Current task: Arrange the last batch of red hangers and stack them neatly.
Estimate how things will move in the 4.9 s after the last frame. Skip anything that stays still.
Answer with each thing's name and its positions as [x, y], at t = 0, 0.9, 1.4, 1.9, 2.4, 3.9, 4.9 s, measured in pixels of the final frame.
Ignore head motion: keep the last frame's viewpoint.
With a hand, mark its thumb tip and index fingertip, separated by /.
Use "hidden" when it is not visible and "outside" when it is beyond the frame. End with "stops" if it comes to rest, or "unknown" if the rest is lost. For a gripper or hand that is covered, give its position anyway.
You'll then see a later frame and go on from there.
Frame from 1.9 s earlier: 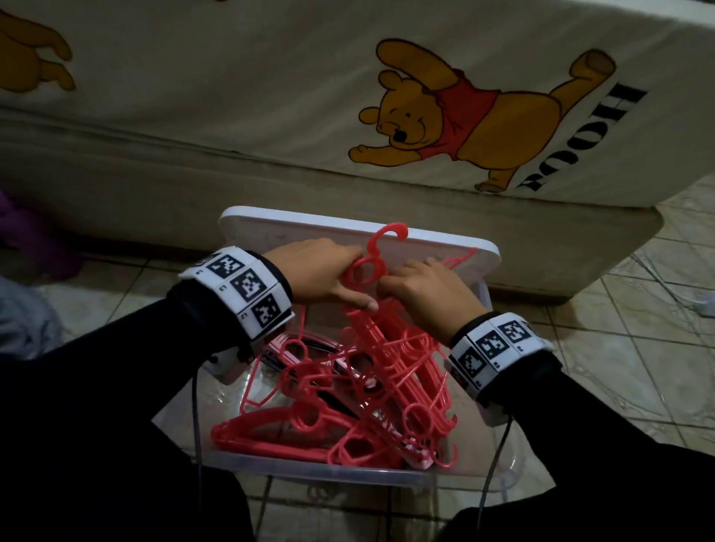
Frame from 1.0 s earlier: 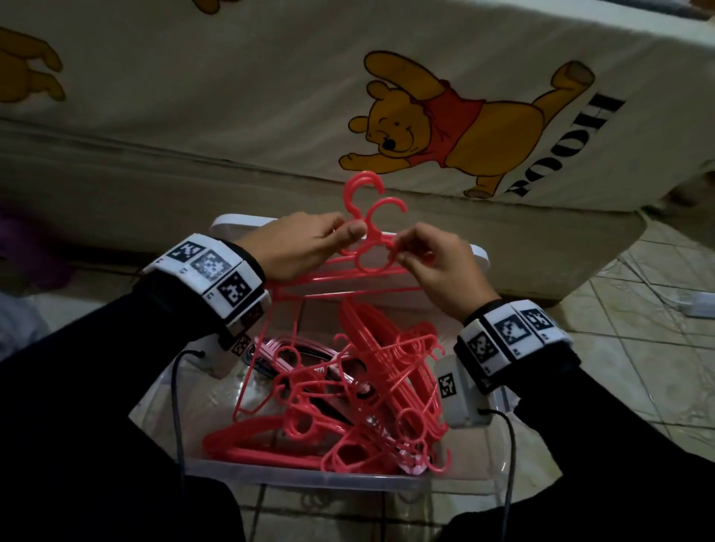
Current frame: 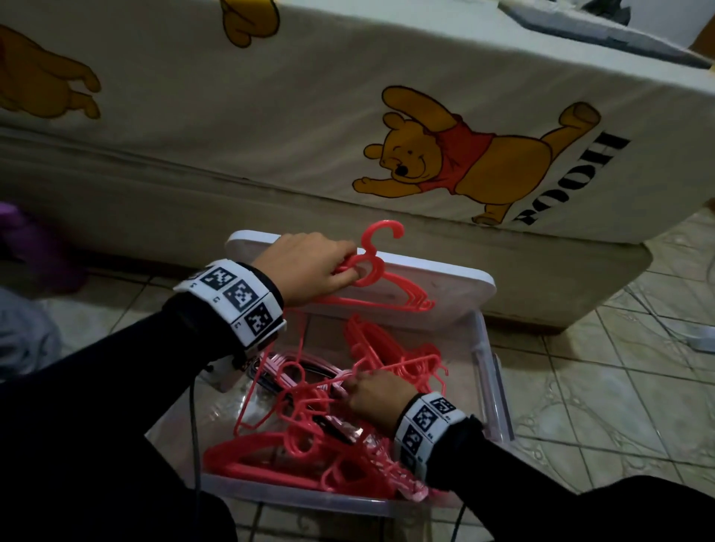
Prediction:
bunch of red hangers: [360, 282] [362, 275] [351, 268] [356, 264] [375, 281] [372, 294] [373, 296]
red plastic hanger: [349, 391] [367, 335] [352, 332] [357, 331] [386, 288] [389, 291] hidden
left hand: [363, 265]/[344, 259] [365, 256]/[350, 256] [358, 253]/[343, 245] [348, 239]/[341, 248] [382, 262]/[360, 276] [399, 272]/[379, 292] [370, 270]/[356, 268]
right hand: [345, 399]/[336, 391] [404, 347]/[384, 326] [370, 363]/[349, 327] [365, 321]/[355, 322] [380, 283]/[376, 288] [419, 290]/[421, 287] [409, 304]/[407, 284]

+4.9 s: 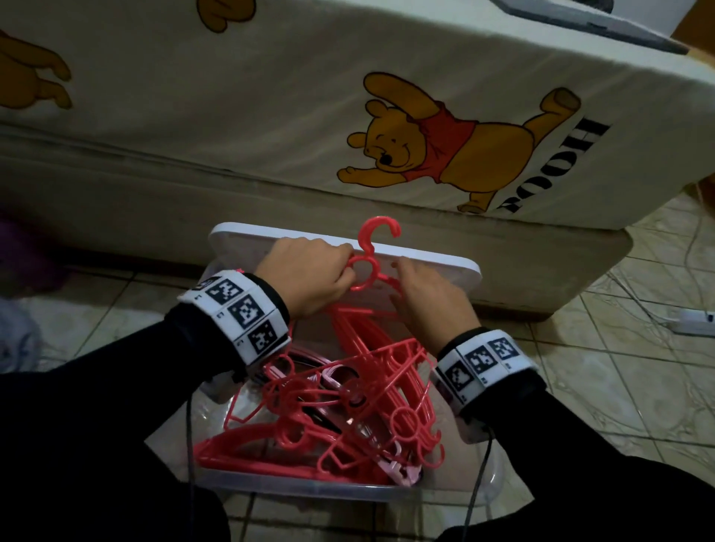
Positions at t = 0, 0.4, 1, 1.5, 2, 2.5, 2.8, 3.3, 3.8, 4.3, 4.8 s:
bunch of red hangers: [359, 286] [343, 261] [337, 262] [340, 253] [340, 255] [350, 268] [359, 282] [343, 262] [346, 264] stops
red plastic hanger: [395, 418] [392, 414] [390, 409] [360, 352] [362, 333] [372, 281] hidden hidden hidden hidden hidden
red plastic hanger: hidden hidden hidden hidden hidden [316, 404] [316, 404] [316, 404] [315, 401] [320, 399] [326, 372]
left hand: [355, 259]/[341, 258] [339, 240]/[333, 231] [331, 242]/[327, 239] [356, 248]/[342, 231] [359, 246]/[343, 237] [372, 270]/[357, 253] [356, 264]/[344, 261] [342, 252]/[341, 231] [344, 252]/[343, 239] [346, 258]/[342, 250] [344, 256]/[339, 248]
right hand: [395, 293]/[392, 273] [409, 374]/[405, 369] [398, 389]/[394, 377] [386, 323]/[382, 322] [392, 313]/[386, 311] [399, 277]/[395, 276] [390, 279]/[388, 274] [410, 313]/[407, 313] [359, 398]/[350, 387] [361, 390]/[340, 373] [366, 355]/[359, 347]

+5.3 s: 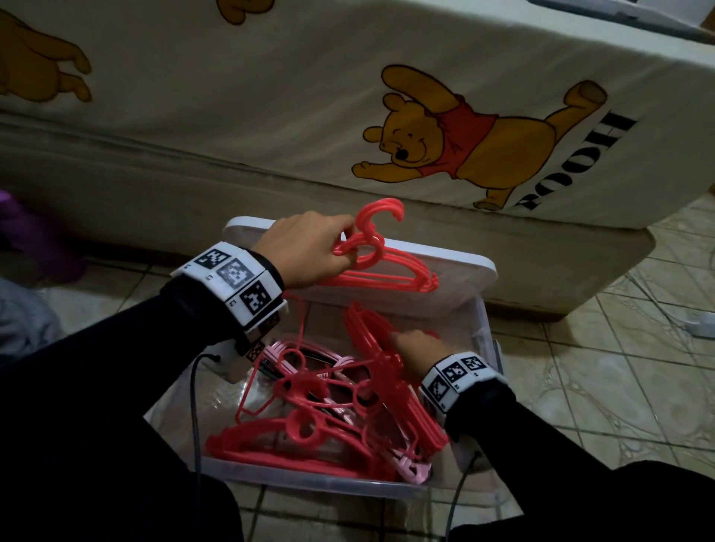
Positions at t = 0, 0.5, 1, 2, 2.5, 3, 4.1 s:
bunch of red hangers: [361, 264] [362, 263] [360, 257] [360, 272] [356, 278] [352, 267] [352, 256]
red plastic hanger: [363, 389] [345, 374] [358, 342] [370, 296] hidden hidden hidden
red plastic hanger: [362, 381] [362, 381] [362, 381] [362, 381] [362, 381] [360, 385] [380, 326]
left hand: [362, 251]/[355, 241] [363, 250]/[355, 240] [360, 247]/[354, 236] [379, 274]/[358, 255] [359, 271]/[346, 263] [360, 259]/[345, 249] [357, 252]/[345, 243]
right hand: [393, 363]/[387, 348] [359, 342]/[364, 346] [371, 331]/[365, 304] [391, 282]/[385, 280] [412, 250]/[416, 245] [374, 405]/[358, 378] [379, 321]/[371, 316]

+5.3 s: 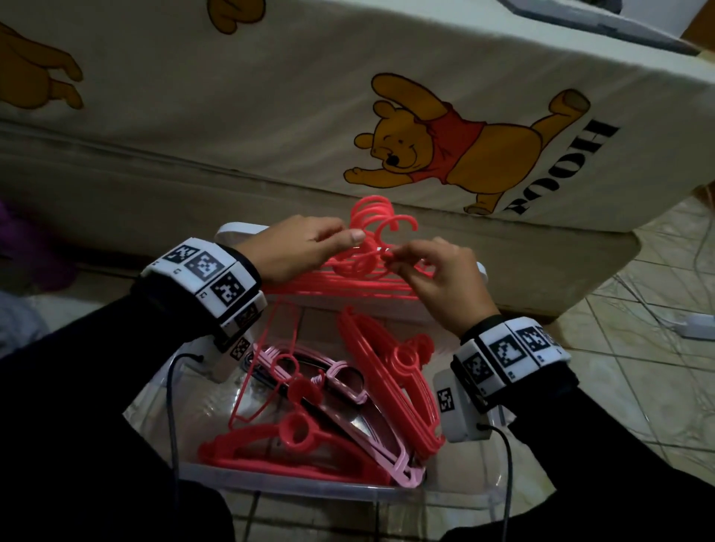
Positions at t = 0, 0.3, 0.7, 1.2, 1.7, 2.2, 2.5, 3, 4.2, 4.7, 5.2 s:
bunch of red hangers: [354, 268] [359, 274] [347, 253] [350, 255] [348, 257] [348, 254] [346, 235] [338, 221] [346, 249] [354, 283] [366, 296]
red plastic hanger: [271, 365] [271, 365] [271, 365] [271, 365] [275, 357] [264, 336] [267, 327] [260, 333] [361, 312] hidden hidden
left hand: [365, 233]/[357, 248] [365, 266]/[355, 254] [356, 251]/[338, 239] [358, 257]/[342, 242] [353, 256]/[341, 241] [354, 255]/[341, 235] [355, 240]/[339, 218] [352, 226]/[330, 209] [363, 252]/[344, 235] [360, 279]/[349, 269] [352, 312]/[362, 271]
right hand: [391, 264]/[384, 252] [387, 268]/[387, 258] [361, 328]/[366, 325] [324, 374]/[314, 358] [314, 364]/[317, 360] [288, 349]/[287, 343] [297, 322]/[294, 319] [335, 308]/[324, 295] [398, 269]/[394, 269] [393, 238]/[393, 225] [395, 299]/[388, 273]

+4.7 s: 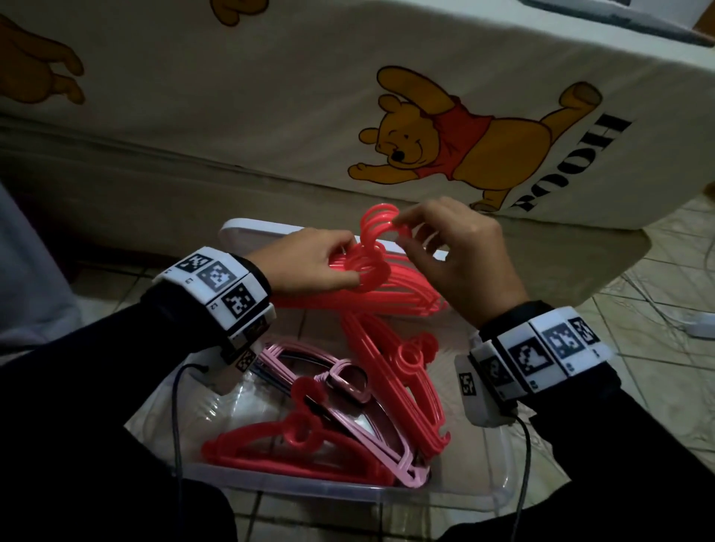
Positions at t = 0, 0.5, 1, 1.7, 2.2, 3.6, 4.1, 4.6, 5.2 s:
bunch of red hangers: [360, 280] [371, 294] [367, 298] [297, 329] [277, 343] [273, 346] [272, 345] [276, 351] [285, 348]
stack of red hangers: [399, 375] [399, 375] [399, 375] [399, 375] [399, 375] [399, 375] [399, 375] [399, 375] [385, 353]
left hand: [366, 277]/[354, 267] [357, 310]/[367, 269] [355, 287]/[350, 286] [276, 329]/[276, 327] unknown
right hand: [399, 235]/[400, 221] [400, 297]/[394, 271] [382, 286]/[381, 267] [337, 310]/[329, 300] [297, 354]/[303, 316] [288, 331]/[282, 311] [284, 328]/[274, 318] [297, 378]/[295, 379] [358, 360]/[382, 323]

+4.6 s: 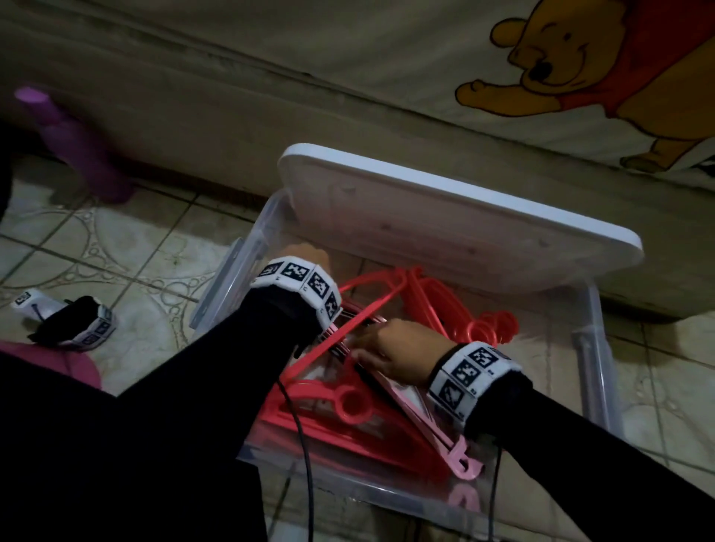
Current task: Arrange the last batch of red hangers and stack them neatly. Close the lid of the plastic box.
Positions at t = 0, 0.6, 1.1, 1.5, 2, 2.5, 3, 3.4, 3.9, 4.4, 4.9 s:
white plastic box lid: [450, 225] [450, 225] [450, 225] [450, 225] [450, 225] [450, 225] [450, 225] [430, 224] [432, 219] [447, 208] [412, 319]
stack of red hangers: [458, 330] [457, 335] [458, 337] [460, 334] [455, 338] [456, 344] [465, 352] [465, 352] [465, 352] [465, 352] hidden
left hand: [324, 292]/[310, 285] [366, 315]/[358, 278] [377, 312]/[359, 282] [380, 311]/[361, 276] [375, 305]/[359, 276] [380, 282]/[360, 261] [382, 91]/[352, 107] [303, 117]/[257, 138] [296, 146]/[300, 170] [260, 135]/[247, 166] [206, 336]/[184, 316]
right hand: [354, 351]/[349, 349] [419, 335]/[454, 296] [408, 329]/[452, 292] [393, 303]/[403, 283] [427, 344]/[455, 307] [430, 355]/[469, 319] [482, 225]/[497, 246] [580, 185]/[602, 215] [586, 216]/[581, 248] [689, 220]/[698, 247] [602, 387]/[641, 405]

